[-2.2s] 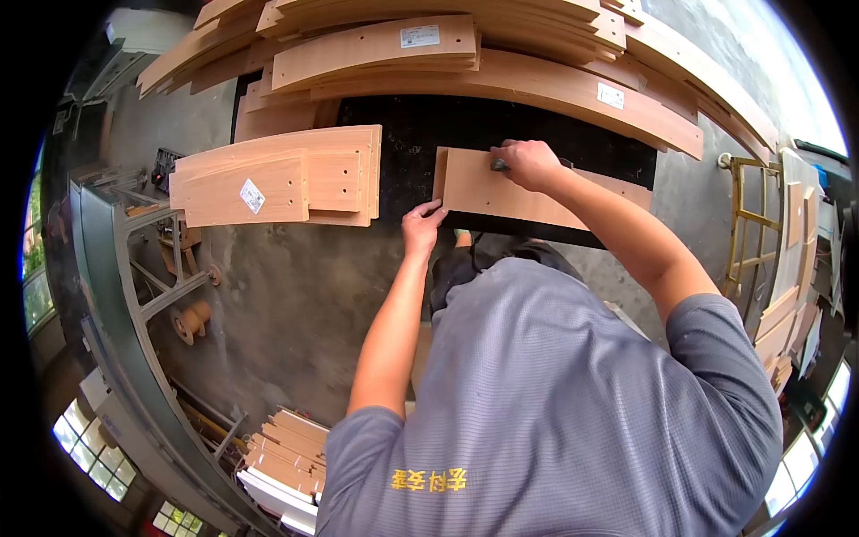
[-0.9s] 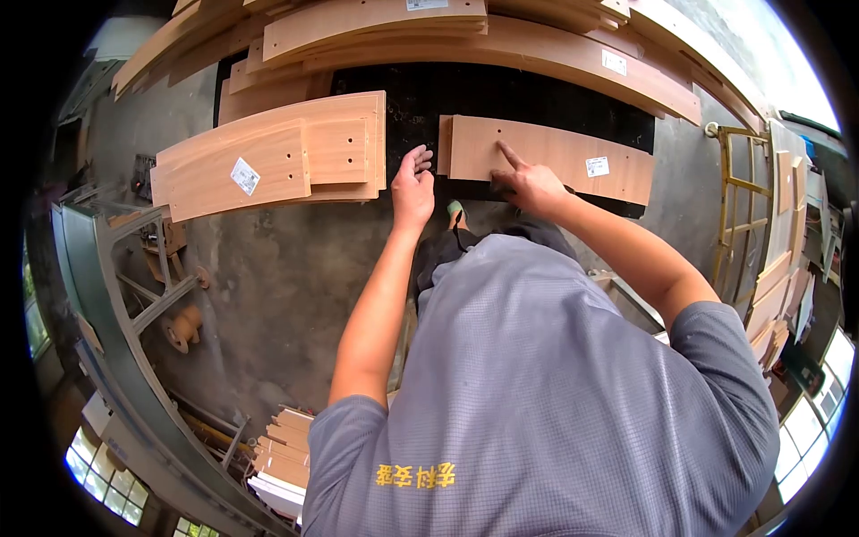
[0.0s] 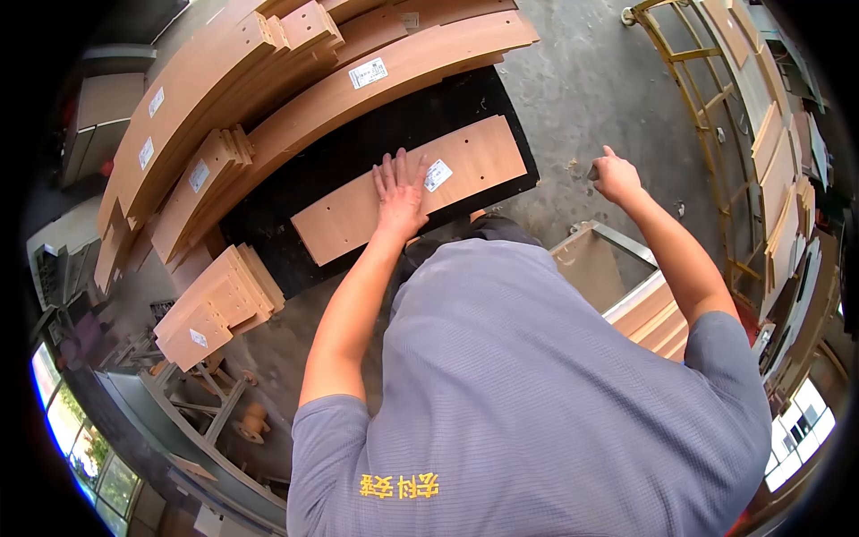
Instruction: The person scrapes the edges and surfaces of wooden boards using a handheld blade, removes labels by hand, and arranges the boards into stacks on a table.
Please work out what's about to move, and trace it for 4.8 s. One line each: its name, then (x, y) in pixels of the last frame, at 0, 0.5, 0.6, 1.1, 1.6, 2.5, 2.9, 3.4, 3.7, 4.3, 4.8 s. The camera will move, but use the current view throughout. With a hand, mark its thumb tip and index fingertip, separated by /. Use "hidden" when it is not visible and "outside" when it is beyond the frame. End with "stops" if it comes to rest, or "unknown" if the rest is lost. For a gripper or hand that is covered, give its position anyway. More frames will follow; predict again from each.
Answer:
short wooden board with white label: (413, 188) (417, 178) (420, 178) (409, 182) (420, 174) (424, 172) (420, 167) (420, 167) (420, 167) (400, 180) (403, 185)
metal scraper blade: (593, 173) (551, 146) (538, 146) (522, 142) (520, 165) (564, 147) (576, 176) (555, 143) (527, 147) (518, 147) (499, 117)
red and white sticker label: hidden (518, 144) (512, 131) (512, 131) (512, 131) (512, 131) (502, 118) (496, 109) (409, 183) hidden hidden
left hand: (419, 207)/(422, 153) (409, 170)/(412, 145) (416, 178)/(412, 137) (391, 237)/(341, 203) (441, 201)/(433, 131) (484, 181)/(480, 139) (519, 146)/(510, 145) (487, 104)/(497, 104) (412, 200)/(402, 205) (424, 190)/(385, 139) (422, 197)/(382, 150)
right hand: (602, 182)/(598, 165) (549, 155)/(551, 128) (538, 154)/(537, 126) (520, 149)/(526, 124) (511, 167)/(529, 153) (553, 152)/(570, 126) (568, 184)/(580, 158) (551, 154)/(559, 127) (527, 156)/(529, 126) (515, 152)/(516, 125) (499, 120)/(494, 94)

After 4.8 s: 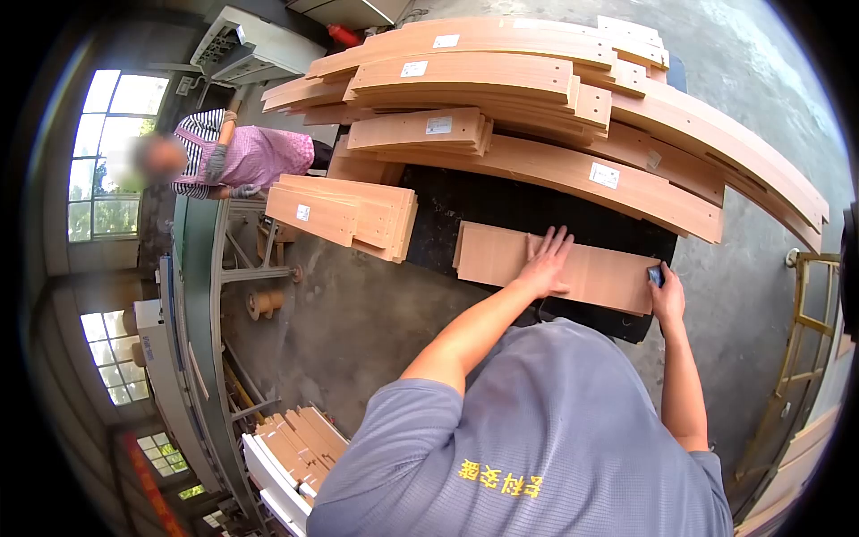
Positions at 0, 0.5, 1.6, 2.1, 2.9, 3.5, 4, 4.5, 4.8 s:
short wooden board with white label: (561, 267) (560, 266) (526, 265) (562, 270) (574, 258) (391, 281) (272, 293) (291, 396) (353, 438)
metal scraper blade: (655, 277) (616, 257) (464, 278) (704, 343) (661, 353) (506, 341) (318, 357) (290, 382) (345, 394)
left hand: (564, 286)/(568, 232) (465, 266)/(459, 266) (468, 224)/(472, 219) (522, 260)/(502, 222) (577, 253)/(565, 241) (298, 279)/(322, 238) (329, 338)/(335, 318) (323, 403)/(331, 392) (350, 444)/(360, 438)
right hand: (653, 279)/(664, 258) (621, 265)/(612, 241) (464, 285)/(465, 278) (682, 328)/(682, 323) (662, 343)/(662, 330) (495, 331)/(468, 297) (304, 349)/(283, 319) (289, 393)/(284, 383) (348, 402)/(345, 399)

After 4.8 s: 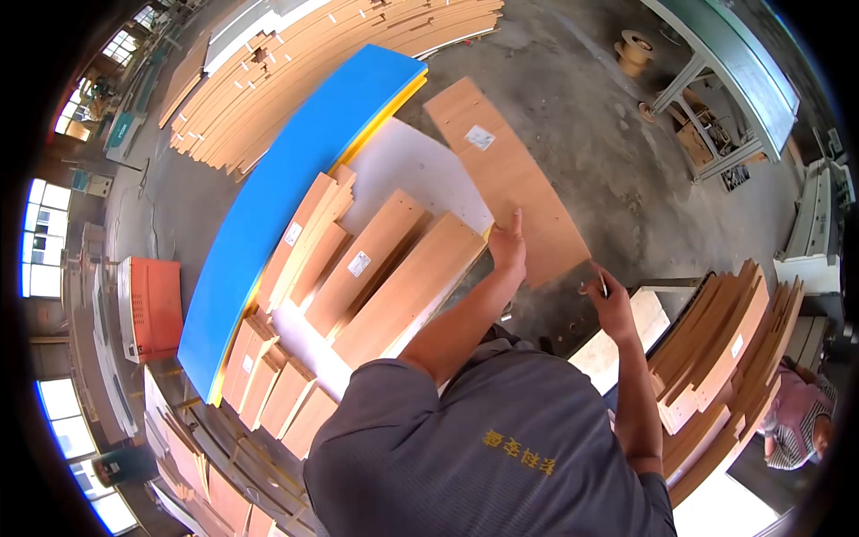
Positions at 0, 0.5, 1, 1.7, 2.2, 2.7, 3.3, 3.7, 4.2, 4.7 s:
short wooden board with white label: (510, 181) (475, 190) (451, 180) hidden hidden (496, 191) (496, 191) hidden hidden hidden
short wooden board with white label: outside outside outside (567, 500) (553, 491) (559, 474) (556, 467) stops
metal scraper blade: (601, 283) (604, 357) (570, 412) (495, 514) (504, 521) (521, 509) (619, 446) (548, 469) (588, 441) (600, 426)
left hand: (520, 203)/(512, 206) (497, 209)/(500, 211) (542, 235)/(554, 214) (578, 435)/(602, 437) (566, 425)/(589, 426) (565, 426)/(586, 428) (585, 400)/(601, 399) (596, 383)/(601, 382) (615, 408)/(626, 418) (617, 431)/(619, 431)
right hand: (592, 281)/(591, 263) (594, 357)/(597, 346) (562, 412)/(579, 404) (497, 511)/(500, 521) (501, 519)/(508, 522) (517, 507)/(530, 508) (616, 441)/(628, 441) (539, 471)/(550, 474) (585, 438)/(589, 440) (590, 431)/(591, 430)

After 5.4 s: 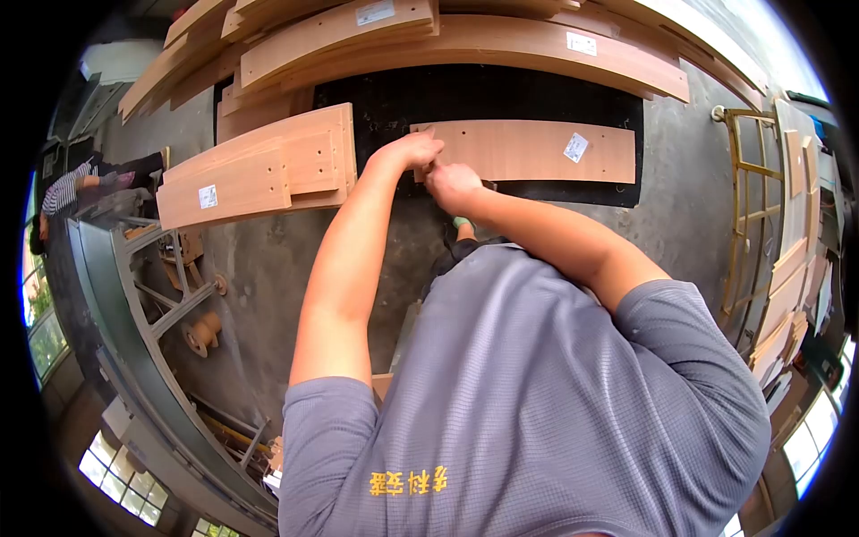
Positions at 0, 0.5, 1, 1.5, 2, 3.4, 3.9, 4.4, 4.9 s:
short wooden board with white label: (532, 150) (542, 154) (531, 153) (552, 151) (567, 152) (530, 153) (521, 149) stops
metal scraper blade: (429, 175) (640, 194) (689, 266) (657, 238) (664, 204) (463, 124) (439, 175) (431, 126) hidden
left hand: (446, 138)/(436, 124) (450, 140)/(437, 117) (620, 176)/(614, 136) (527, 179)/(550, 127) (540, 134)/(552, 125) (426, 181)/(427, 182) (426, 179)/(427, 177) (425, 178)/(422, 177) (436, 128)/(427, 122)
right hand: (451, 186)/(449, 181) (595, 187)/(590, 186) (692, 273)/(698, 259) (654, 248)/(661, 236) (661, 208)/(673, 198) (473, 132)/(467, 125) (442, 184)/(442, 163) (430, 133)/(432, 118) (436, 186)/(439, 177)

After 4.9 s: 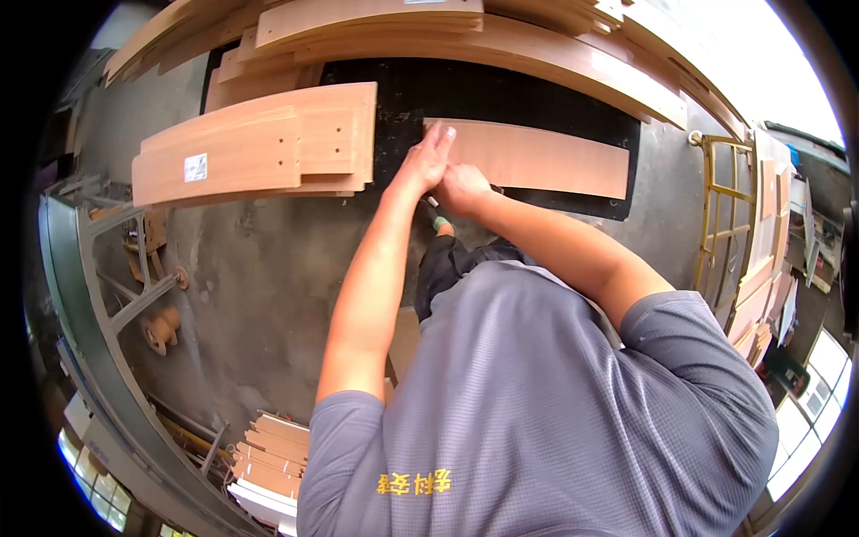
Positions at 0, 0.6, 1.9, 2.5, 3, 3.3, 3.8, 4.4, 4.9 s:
short wooden board with white label: (534, 158) (564, 163) (378, 426) (386, 468) (381, 460) (381, 460) hidden hidden hidden
metal scraper blade: hidden hidden (413, 288) (345, 422) (432, 281) (610, 188) (628, 160) (566, 138) (431, 135)
left hand: (453, 126)/(436, 119) (512, 180)/(506, 120) (381, 410)/(371, 400) (388, 441)/(383, 436) (387, 350)/(390, 340) (487, 240)/(478, 224) (468, 210)/(451, 172) (470, 218)/(454, 176) (444, 218)/(432, 189)
right hand: (439, 186)/(441, 177) (670, 237)/(672, 229) (409, 315)/(385, 291) (356, 434)/(343, 421) (431, 299)/(423, 271) (605, 196)/(611, 174) (627, 168)/(627, 147) (571, 147)/(558, 125) (432, 145)/(435, 115)

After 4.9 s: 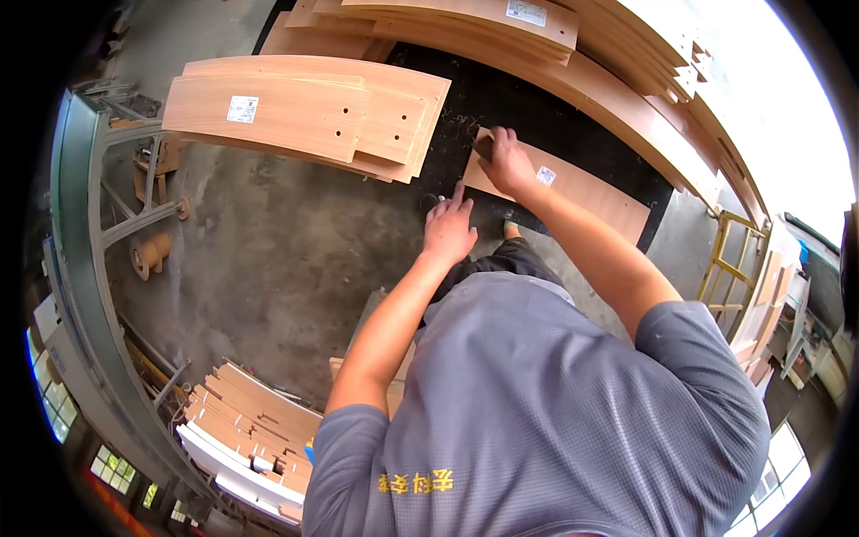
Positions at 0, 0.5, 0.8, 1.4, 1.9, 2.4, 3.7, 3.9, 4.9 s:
short wooden board with white label: (564, 188) (560, 191) (569, 193) (595, 202) (594, 203) (622, 215) (586, 198) (582, 198) (602, 207)
metal scraper blade: (485, 146) (491, 131) (528, 211) (678, 294) (633, 321) (645, 296) (560, 166) (500, 138) (674, 306)
left hand: (473, 229)/(469, 197) (458, 210)/(451, 176) (469, 193)/(474, 151) (522, 200)/(518, 152) (575, 229)/(607, 184) (587, 200)/(602, 190) (498, 215)/(502, 169) (474, 220)/(477, 175) (545, 201)/(533, 150)
right hand: (482, 156)/(494, 129) (494, 144)/(499, 127) (488, 195)/(488, 189) (661, 279)/(660, 277) (628, 324)/(636, 314) (640, 297)/(651, 288) (564, 170)/(559, 159) (509, 144)/(506, 136) (660, 291)/(660, 286)

